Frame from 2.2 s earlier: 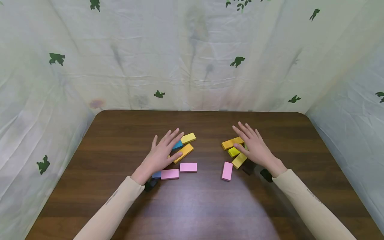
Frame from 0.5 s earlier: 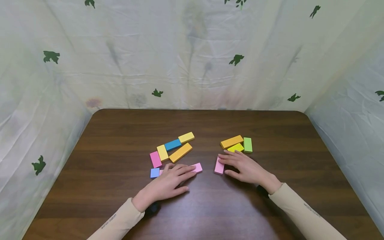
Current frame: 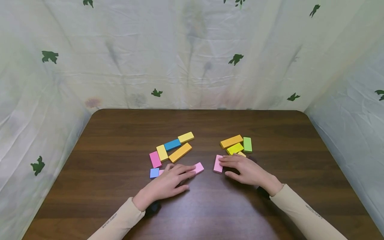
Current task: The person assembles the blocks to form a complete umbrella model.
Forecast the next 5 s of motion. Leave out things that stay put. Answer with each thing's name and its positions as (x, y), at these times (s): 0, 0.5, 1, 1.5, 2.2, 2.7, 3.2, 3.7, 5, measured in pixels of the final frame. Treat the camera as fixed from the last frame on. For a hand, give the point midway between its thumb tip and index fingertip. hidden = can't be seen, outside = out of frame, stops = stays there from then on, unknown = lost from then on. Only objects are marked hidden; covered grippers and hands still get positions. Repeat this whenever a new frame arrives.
light pink block: (196, 169) (203, 169) (204, 169) (205, 170) (208, 169) stops
light pink block: (218, 164) (211, 156) (209, 154) stops
left hand: (188, 180) (197, 180) (200, 181) (198, 181) (203, 183) (203, 182) (201, 179) (201, 179) (201, 172)
right hand: (216, 169) (210, 163) stops

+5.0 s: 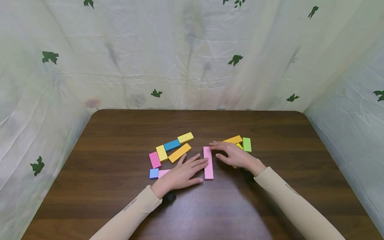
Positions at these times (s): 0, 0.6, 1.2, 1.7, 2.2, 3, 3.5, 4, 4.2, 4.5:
pale yellow block: (185, 137) (185, 137) (185, 137) (185, 137) (186, 137) (197, 137) (200, 137) (204, 139) stops
right hand: (207, 152) (205, 142) (197, 138) (191, 139) (191, 138) (199, 140) (202, 140) (204, 141) stops

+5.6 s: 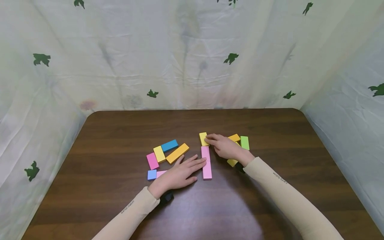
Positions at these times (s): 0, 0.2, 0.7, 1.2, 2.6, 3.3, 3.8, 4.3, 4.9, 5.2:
right hand: (203, 143) (203, 143) (204, 143) (205, 145) (205, 147) (206, 147) (208, 144) (215, 142) (226, 142) (225, 140)

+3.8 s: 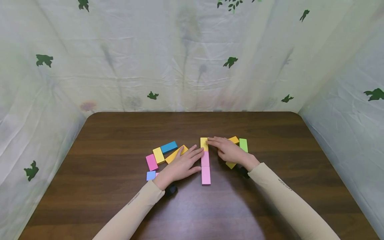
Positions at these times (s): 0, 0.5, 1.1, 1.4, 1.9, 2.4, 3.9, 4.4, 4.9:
long orange block: (232, 141) (232, 141) (227, 143) (226, 141) (223, 137) (220, 135) (215, 135) stops
right hand: (207, 146) (214, 144) (225, 144) (224, 142) (219, 138) (214, 136) (210, 138) stops

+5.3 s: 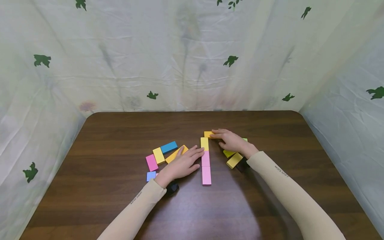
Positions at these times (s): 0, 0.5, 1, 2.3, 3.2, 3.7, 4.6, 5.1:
long orange block: (176, 154) (176, 154) (176, 154) (183, 151) (188, 147) (189, 143) (191, 134) (192, 135)

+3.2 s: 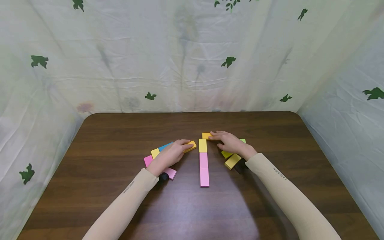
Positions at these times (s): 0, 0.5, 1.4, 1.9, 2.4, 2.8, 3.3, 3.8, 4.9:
long orange block: (187, 147) (187, 144) (189, 135) (191, 135) (192, 136) (192, 136) (191, 136) hidden (191, 136)
left hand: (184, 148) (183, 144) (184, 134) (187, 134) (188, 136) (191, 138) (193, 143) unknown

